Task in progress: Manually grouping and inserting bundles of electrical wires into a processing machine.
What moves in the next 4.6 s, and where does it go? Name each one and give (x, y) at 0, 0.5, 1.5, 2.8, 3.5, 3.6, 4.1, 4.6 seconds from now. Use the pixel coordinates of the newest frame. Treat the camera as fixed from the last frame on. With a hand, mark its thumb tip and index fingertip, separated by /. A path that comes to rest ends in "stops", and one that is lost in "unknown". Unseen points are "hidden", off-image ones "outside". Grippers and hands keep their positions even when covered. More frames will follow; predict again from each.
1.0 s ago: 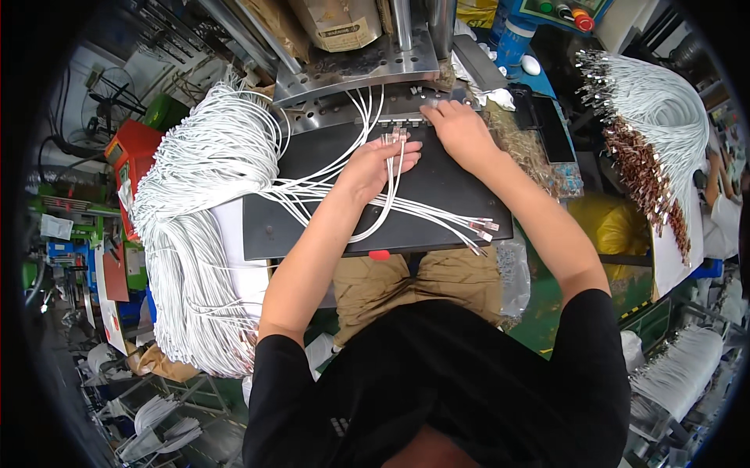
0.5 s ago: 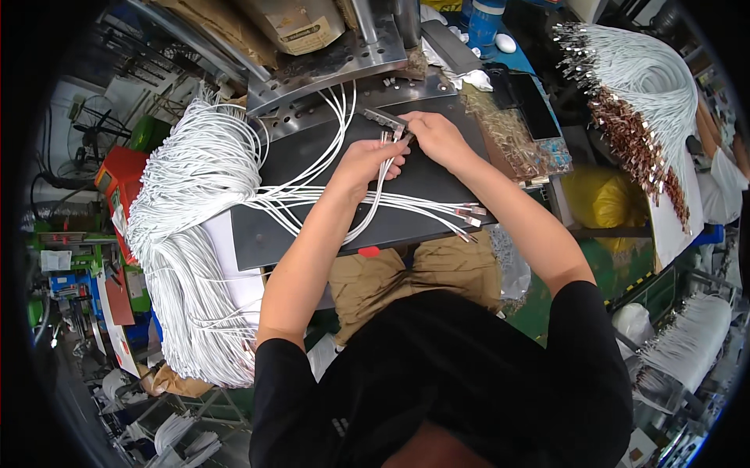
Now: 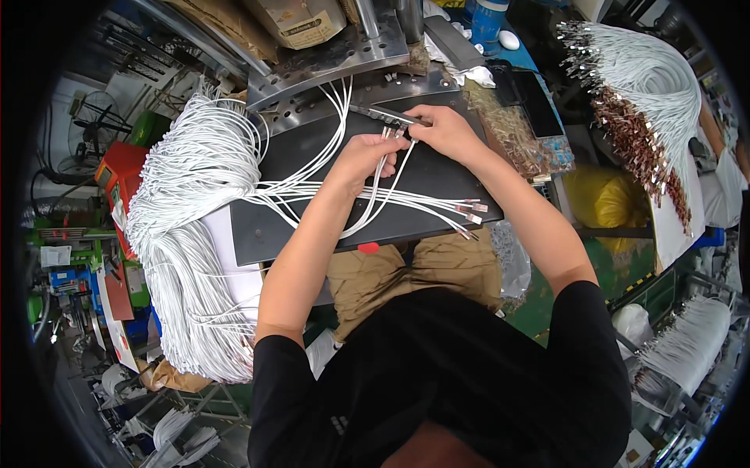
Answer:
metal connector fixture bar: (390, 116) (395, 122) (405, 133) (412, 136) (373, 106) (348, 73) hidden hidden
bunch of four white cables: (373, 208) (375, 212) (376, 221) (376, 221) (380, 163) (361, 152) (340, 136) (348, 139)
bunch of four white cables: (333, 138) (333, 138) (333, 138) (127, 190) hidden hidden hidden hidden
left hand: (402, 141)/(406, 150) (393, 137)/(396, 150) (364, 129)/(357, 138) (155, 174)/(161, 186) (396, 183)/(384, 184) (380, 168)/(366, 172) (347, 74)/(342, 68) (328, 73)/(317, 52)
right hand: (412, 131)/(409, 122) (411, 143)/(411, 130) (421, 118)/(425, 110) (356, 48)/(358, 34) (408, 93)/(406, 84) (380, 65)/(380, 56) (372, 32)/(372, 26) (341, 66)/(343, 50)

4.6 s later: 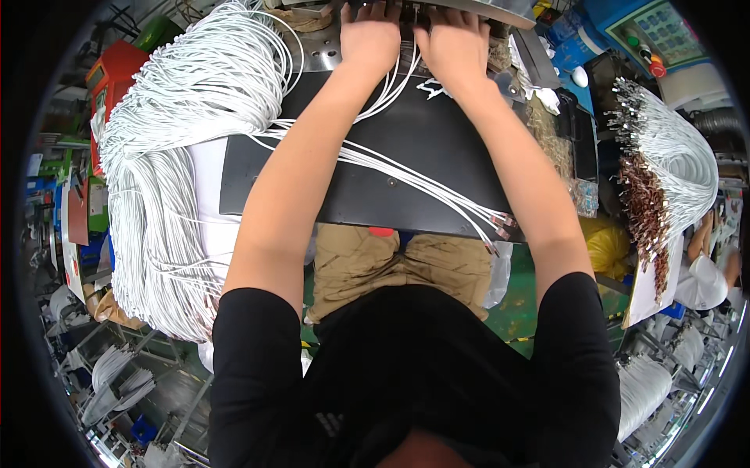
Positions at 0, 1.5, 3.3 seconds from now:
bundle of white USB cables: (387, 166) (387, 166) (409, 126)
left hand: (396, 23)/outside (292, 221)/(303, 228) (311, 109)/(307, 106)
right hand: (420, 23)/(429, 8) (478, 244)/(472, 248) (490, 276)/(491, 282)

